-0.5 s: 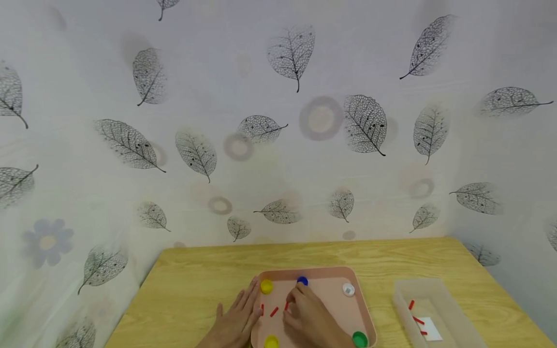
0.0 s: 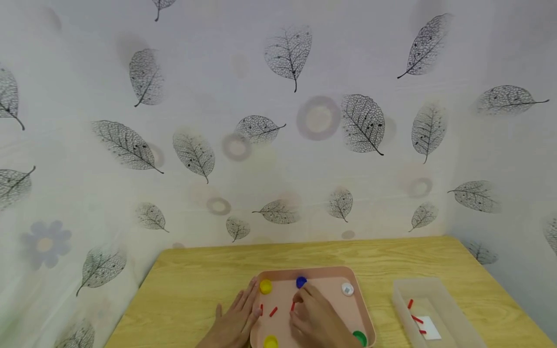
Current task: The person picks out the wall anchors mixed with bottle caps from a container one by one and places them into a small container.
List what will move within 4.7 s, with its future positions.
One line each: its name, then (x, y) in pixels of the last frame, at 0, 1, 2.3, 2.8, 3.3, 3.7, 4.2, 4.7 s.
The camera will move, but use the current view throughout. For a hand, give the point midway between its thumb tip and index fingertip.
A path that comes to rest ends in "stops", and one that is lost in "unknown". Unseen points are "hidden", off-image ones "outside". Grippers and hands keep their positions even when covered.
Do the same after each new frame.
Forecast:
red wall anchor: (293, 306) (310, 308) (348, 309) (369, 297) (389, 289) (402, 288) (413, 287) (406, 303)
right hand: (291, 310) (311, 313) (347, 312) (367, 301) (387, 294) (401, 291) (410, 292) (414, 292)

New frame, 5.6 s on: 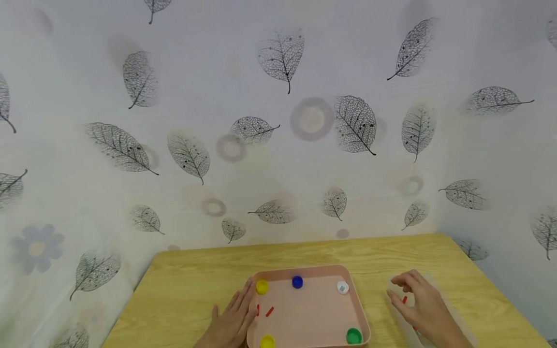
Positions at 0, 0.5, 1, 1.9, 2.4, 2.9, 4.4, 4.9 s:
right hand: (390, 290) (371, 294) (347, 297) (309, 303) (292, 305) (277, 309) (272, 314) (275, 314)

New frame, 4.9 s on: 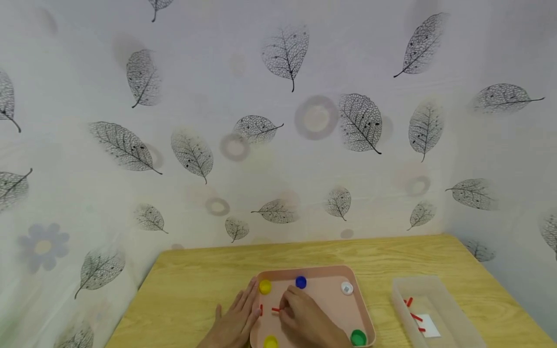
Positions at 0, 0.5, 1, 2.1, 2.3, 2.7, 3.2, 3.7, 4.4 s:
red wall anchor: (277, 309) (284, 310) (289, 310) (310, 311) (315, 312) (323, 309) (338, 298) (355, 289) (386, 279)
right hand: (278, 315) (285, 315) (293, 314) (316, 315) (321, 317) (329, 313) (341, 304) (358, 296) (390, 286)

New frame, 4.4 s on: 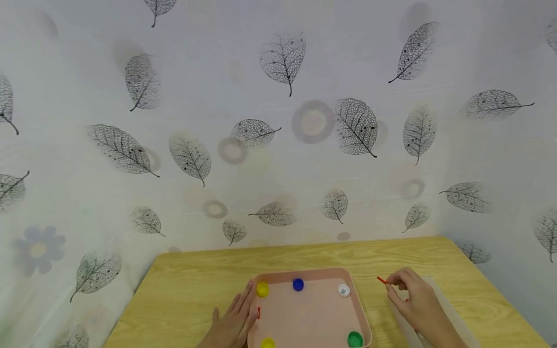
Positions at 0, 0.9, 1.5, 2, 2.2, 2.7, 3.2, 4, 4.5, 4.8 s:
right hand: (386, 288) (401, 288) (379, 290) (356, 296) (346, 301) (324, 303) (305, 304) (274, 306) (265, 312) (261, 315)

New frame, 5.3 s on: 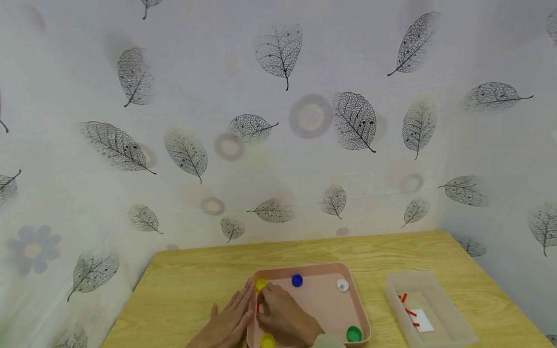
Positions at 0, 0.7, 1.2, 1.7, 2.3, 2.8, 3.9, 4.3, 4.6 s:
red wall anchor: (258, 308) (259, 310) (262, 309) (267, 309) (282, 311) (299, 311) (339, 296) (356, 287) (371, 282)
right hand: (256, 312) (257, 312) (260, 311) (268, 321) (280, 316) (298, 316) (338, 299) (355, 290) (370, 285)

